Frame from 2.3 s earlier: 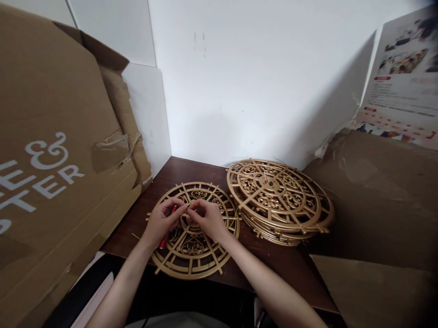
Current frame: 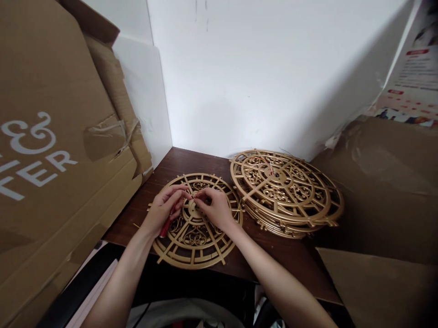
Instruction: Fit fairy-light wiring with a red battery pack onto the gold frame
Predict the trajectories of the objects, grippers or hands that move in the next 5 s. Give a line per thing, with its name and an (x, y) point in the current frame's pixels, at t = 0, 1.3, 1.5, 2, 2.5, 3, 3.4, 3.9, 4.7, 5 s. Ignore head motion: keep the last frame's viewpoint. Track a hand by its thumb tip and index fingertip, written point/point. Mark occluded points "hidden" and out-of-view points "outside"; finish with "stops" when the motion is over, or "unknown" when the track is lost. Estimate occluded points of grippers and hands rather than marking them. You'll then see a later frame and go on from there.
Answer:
red battery pack: (166, 227) (182, 209) (179, 213) (174, 216) (175, 218) (174, 217) (177, 217) (177, 218) (177, 222) (184, 210)
left hand: (185, 193)/(188, 189) (187, 200)/(174, 172) (188, 198)/(178, 176) (190, 197)/(188, 190) (192, 200)/(189, 190) (193, 199)/(190, 191) (193, 201)/(192, 193) (194, 201)/(194, 194) (191, 196)/(187, 195) (197, 187)/(189, 187)
right hand: (196, 200)/(194, 200) (198, 198)/(196, 199) (199, 199)/(196, 199) (195, 204)/(193, 205) (194, 204)/(194, 206) (193, 199)/(192, 199) (194, 198)/(191, 197) (195, 197)/(191, 198) (200, 195)/(203, 200) (200, 202)/(198, 210)

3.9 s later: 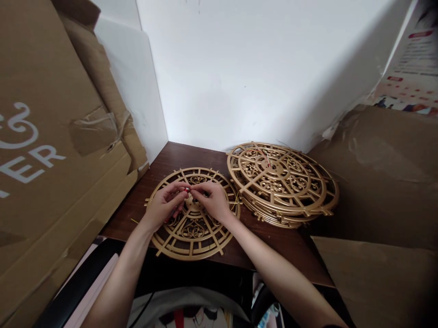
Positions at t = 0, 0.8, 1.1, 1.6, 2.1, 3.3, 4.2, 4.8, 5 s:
red battery pack: (173, 211) (174, 215) (181, 204) (186, 197) (185, 197) (187, 195) (185, 196) stops
left hand: (190, 195)/(191, 187) (187, 190)/(183, 189) (192, 180)/(185, 181) (195, 177)/(189, 179) (195, 177)/(188, 179) (191, 178)/(187, 180) stops
right hand: (191, 191)/(187, 192) (197, 188)/(199, 193) (196, 196)/(194, 203) (190, 209)/(189, 211) (191, 208)/(192, 211) (187, 205)/(192, 210) (188, 205)/(192, 211) (184, 207)/(190, 210) (183, 207)/(190, 210)

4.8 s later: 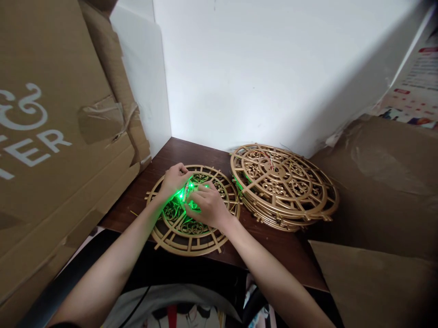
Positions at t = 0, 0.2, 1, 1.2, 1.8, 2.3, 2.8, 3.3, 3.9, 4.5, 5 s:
red battery pack: (185, 193) (185, 194) (186, 192) (186, 193) (186, 193) (185, 195) (180, 200) (176, 202) (172, 205) stops
left hand: (192, 174)/(186, 176) (192, 174)/(187, 176) (191, 175)/(187, 177) (192, 175)/(188, 177) (191, 175)/(187, 178) (194, 175)/(188, 177) (196, 177)/(190, 179) (201, 183)/(202, 186) (201, 183)/(197, 192) (199, 184)/(195, 191) (196, 180)/(193, 188)
right hand: (186, 203)/(191, 207) (184, 203)/(191, 207) (185, 202)/(190, 205) (184, 203)/(190, 205) (184, 203)/(189, 204) (181, 208)/(189, 209) (196, 185)/(193, 190) (198, 183)/(196, 188) (203, 179)/(201, 182) (201, 184)/(199, 183) (191, 198)/(195, 199)

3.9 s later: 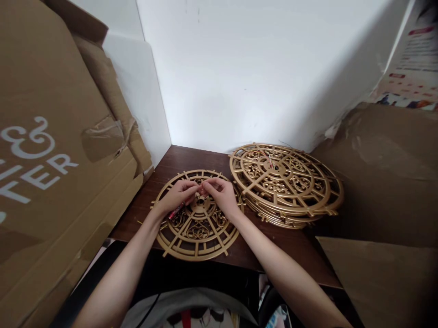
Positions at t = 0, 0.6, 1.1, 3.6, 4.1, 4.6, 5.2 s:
right hand: (203, 183)/(202, 186) (202, 188)/(201, 187) (195, 203)/(198, 203) unknown

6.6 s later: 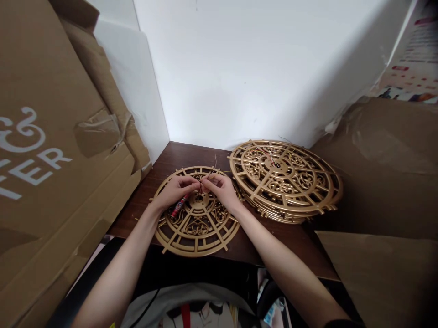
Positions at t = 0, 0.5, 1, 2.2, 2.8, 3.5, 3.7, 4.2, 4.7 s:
red battery pack: (179, 207) (179, 210) (180, 209) (181, 203) (173, 189) (166, 196) (172, 203) (175, 209) (174, 207)
thin fairy-light wire: (203, 183) (203, 185) (199, 185) (194, 191) (189, 186) (194, 185) (194, 183) (204, 178) (203, 180)
left hand: (201, 187)/(202, 190) (203, 189)/(201, 192) (202, 189)/(201, 191) (198, 182)/(196, 183) (180, 166)/(177, 164) (183, 171)/(189, 174) (182, 170)/(188, 170) (196, 187)/(200, 183) (199, 187)/(205, 178)
right hand: (202, 181)/(202, 184) (204, 188)/(206, 186) (199, 195)/(200, 197) (192, 203)/(190, 211) (196, 189)/(199, 198) (199, 187)/(201, 193) (199, 185)/(197, 189) (203, 179)/(200, 183) (202, 178)/(198, 182)

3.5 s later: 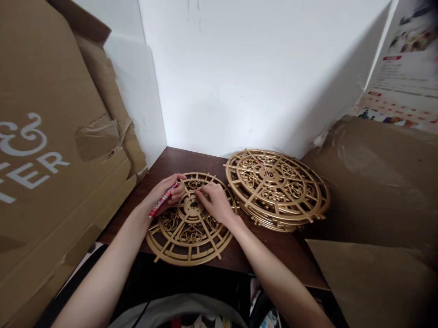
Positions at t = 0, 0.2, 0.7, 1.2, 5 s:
red battery pack: (162, 200) (168, 208) (171, 214) stops
thin fairy-light wire: (190, 190) (191, 188) (201, 183) (200, 185) (196, 185)
left hand: (181, 176)/(187, 179) (179, 175)/(185, 176) (193, 192)/(197, 189) (196, 193)/(202, 184) (192, 189)/(191, 187)
right hand: (196, 192)/(197, 198) (196, 190)/(193, 194) (200, 185)/(197, 189) (200, 184)/(195, 187) unknown

